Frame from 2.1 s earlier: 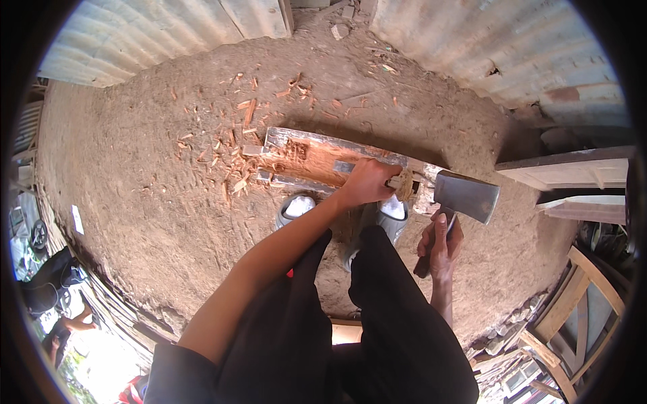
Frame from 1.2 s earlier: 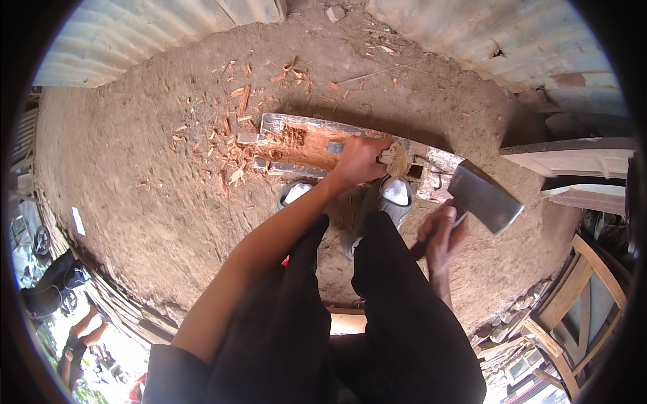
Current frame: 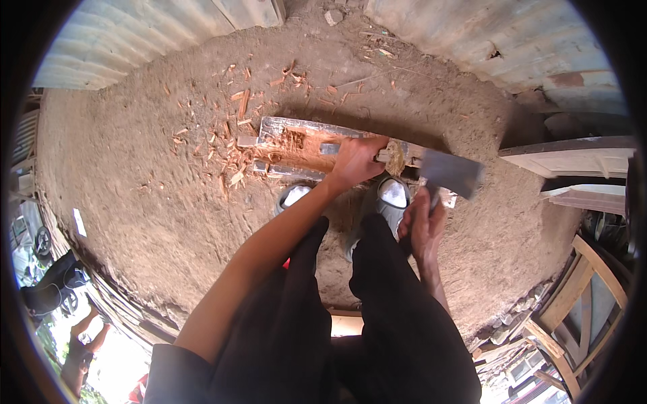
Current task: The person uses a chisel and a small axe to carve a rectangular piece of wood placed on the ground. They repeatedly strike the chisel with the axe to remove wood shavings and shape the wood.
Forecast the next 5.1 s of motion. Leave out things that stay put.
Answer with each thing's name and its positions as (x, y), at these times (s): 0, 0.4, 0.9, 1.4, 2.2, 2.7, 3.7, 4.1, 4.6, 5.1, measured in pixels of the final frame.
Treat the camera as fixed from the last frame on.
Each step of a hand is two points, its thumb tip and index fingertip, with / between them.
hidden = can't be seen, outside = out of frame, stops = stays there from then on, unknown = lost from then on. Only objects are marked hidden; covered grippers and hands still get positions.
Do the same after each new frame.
small axe with dark handle: (437, 190) (458, 187) (436, 202) (463, 194) (455, 192) (422, 184) (417, 190) (413, 182) (422, 203) (425, 206)
chisel with frayed wooden handle: (377, 156) (368, 155) (381, 169) (383, 168) (372, 160) (370, 159) (353, 168) (346, 160) (341, 159) (257, 133)
left hand: (379, 162)/(380, 147) (374, 162)/(376, 147) (383, 177)/(389, 162) (388, 175)/(387, 163) (378, 165)/(378, 152) (373, 165)/(375, 150) (357, 173)/(362, 159) (349, 167)/(355, 150) (359, 160)/(355, 147) (280, 117)/(277, 123)
right hand: (422, 187)/(417, 198) (451, 186)/(437, 197) (428, 204)/(420, 213) (447, 196)/(437, 202) (438, 191)/(429, 198) (414, 190)/(412, 201) (408, 198)/(406, 211) (405, 191)/(401, 199) (417, 211)/(410, 223) (420, 214)/(414, 225)

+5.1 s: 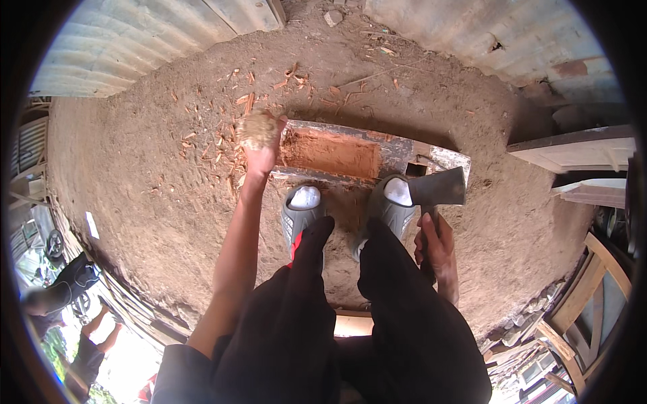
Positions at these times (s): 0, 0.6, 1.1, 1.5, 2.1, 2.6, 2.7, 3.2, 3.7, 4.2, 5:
small axe with dark handle: (431, 205) (429, 206) (424, 206) (432, 204) (424, 205) (425, 209) (424, 208) (412, 149) (232, 122) (250, 87) (283, 92)
chisel with frayed wooden handle: (261, 135) (253, 136) (318, 157) (318, 172) (353, 178) (358, 184) (351, 180) (260, 136) (252, 140) (255, 132) (245, 122)
left hand: (283, 119)/(280, 125) (274, 117)/(272, 128) (323, 140)/(333, 143) (336, 179)/(332, 161) (357, 193)/(363, 173) (368, 199)/(371, 175) (365, 191)/(363, 169) (280, 120)/(284, 124) (274, 128)/(278, 136) (269, 114)/(273, 121) (256, 102)/(261, 115)
right hand: (425, 213)/(420, 224) (426, 214)/(418, 225) (424, 213)/(416, 225) (431, 211)/(421, 225) (424, 212)/(416, 226) (427, 215)/(417, 228) (425, 212)/(416, 226) (404, 182)/(411, 185) (249, 144)/(271, 129) (250, 116)/(286, 120) (285, 116)/(314, 134)

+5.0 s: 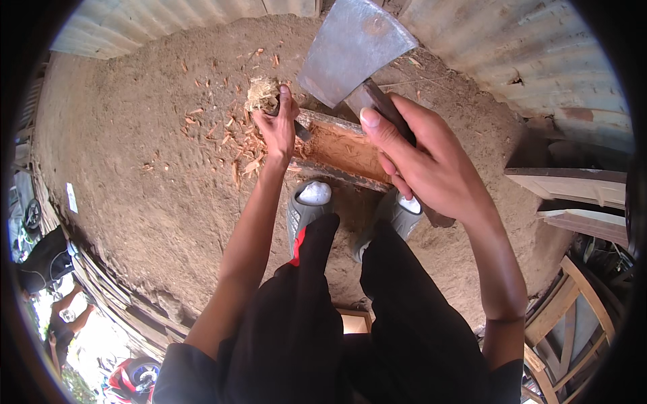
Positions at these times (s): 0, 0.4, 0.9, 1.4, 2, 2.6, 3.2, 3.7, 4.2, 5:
small axe with dark handle: (362, 89) (299, 55) (272, 24) (298, 74) (311, 62) (269, 67) (281, 94) (301, 75) (332, 75) (341, 101)
chisel with frayed wooden handle: (272, 105) (282, 100) (286, 97) (298, 105) (294, 113) (268, 117) (275, 115) (281, 115) (285, 108) (304, 110)
left hand: (289, 87)/(289, 102) (302, 86)/(293, 89) (305, 85)/(298, 82) (319, 93)/(312, 86) (312, 98)/(306, 90) (299, 106)/(291, 99) (298, 111)/(293, 110) (302, 104)/(300, 104) (306, 98)/(301, 97) (326, 106)/(322, 98)
right hand: (365, 115)/(379, 138) (306, 98)/(343, 104) (275, 62)/(306, 65) (308, 92)/(329, 91) (309, 96)/(349, 109) (288, 104)/(323, 115) (299, 122)/(317, 112) (307, 105)/(335, 113) (332, 108)/(363, 120) (335, 127)/(354, 118)

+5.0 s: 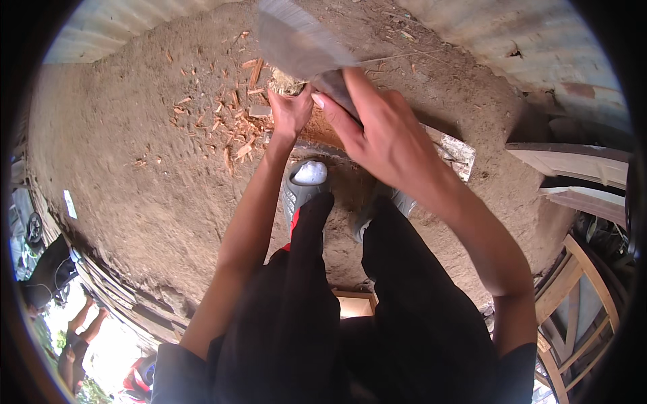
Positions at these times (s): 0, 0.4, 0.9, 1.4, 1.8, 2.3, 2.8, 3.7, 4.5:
small axe with dark handle: (321, 71) (313, 62) (326, 42) (320, 48) (355, 21) (430, 44) (397, 68) (412, 74) (435, 146)
chisel with frayed wooden handle: (289, 89) (289, 88) (288, 78) (287, 80) (317, 66) (358, 86) (347, 80) (344, 78) (332, 60)
left hand: (311, 83)/(307, 75) (314, 84)/(313, 73) (314, 74)/(314, 68) (313, 78)/(314, 68) (341, 71)/(341, 53) (373, 104)/(363, 76) (368, 95)/(360, 71) (360, 85)/(361, 77) (345, 64)/(347, 65)
right hand: (317, 98)/(338, 89) (325, 98)/(344, 92) (320, 81)/(336, 77) (325, 79)/(349, 78) (352, 45)/(370, 73) (427, 51)/(411, 76) (397, 90)/(407, 94) (412, 85)/(414, 96) (422, 57)/(418, 78)

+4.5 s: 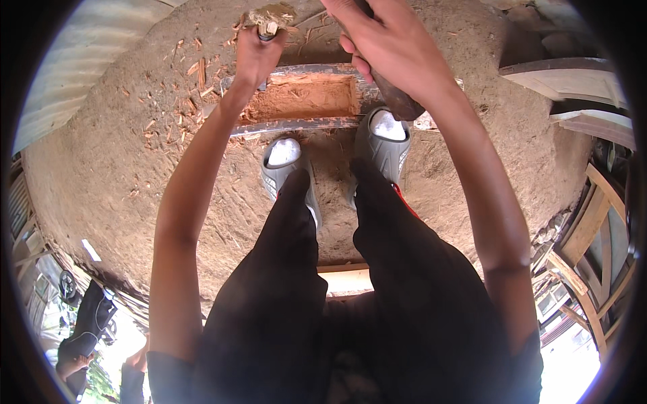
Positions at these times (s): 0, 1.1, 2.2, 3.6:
small axe with dark handle: (389, 86) (382, 85) (375, 66) (396, 24)
left hand: (282, 31)/(286, 31) (287, 35)/(288, 42) (286, 22)/(286, 10) (290, 31)/(283, 35)
right hand: outside/(342, 14) outside outside/(315, 12) outside/(338, 4)

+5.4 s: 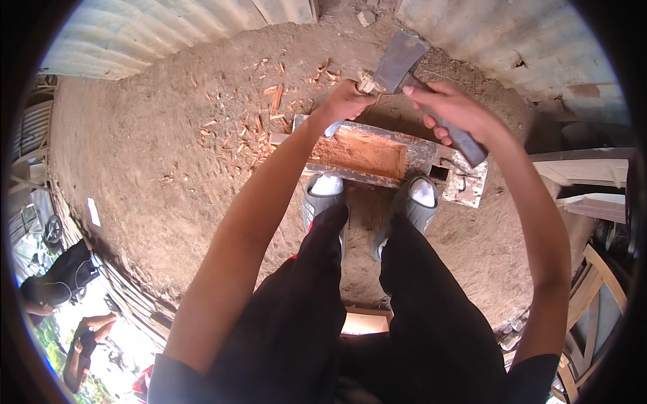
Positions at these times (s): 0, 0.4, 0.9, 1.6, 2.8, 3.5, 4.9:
small axe with dark handle: (409, 83) (429, 92) (435, 84) (424, 79) (452, 82) (428, 79) (445, 99)
chisel with frayed wooden handle: (357, 96) (328, 103) (338, 85) (361, 86) (364, 87) (364, 87) (381, 113)
left hand: (376, 98)/(368, 98) (351, 102)/(354, 98) (359, 83)/(358, 82) (378, 95)/(377, 87) (379, 96)/(370, 101) (375, 99)/(366, 99) (386, 123)/(379, 116)
right hand: (407, 76)/(420, 97) (422, 94)/(427, 117) (434, 83)/(434, 110) (425, 82)/(423, 107) (437, 51)/(436, 74) (422, 73)/(432, 92) (440, 102)/(440, 125)

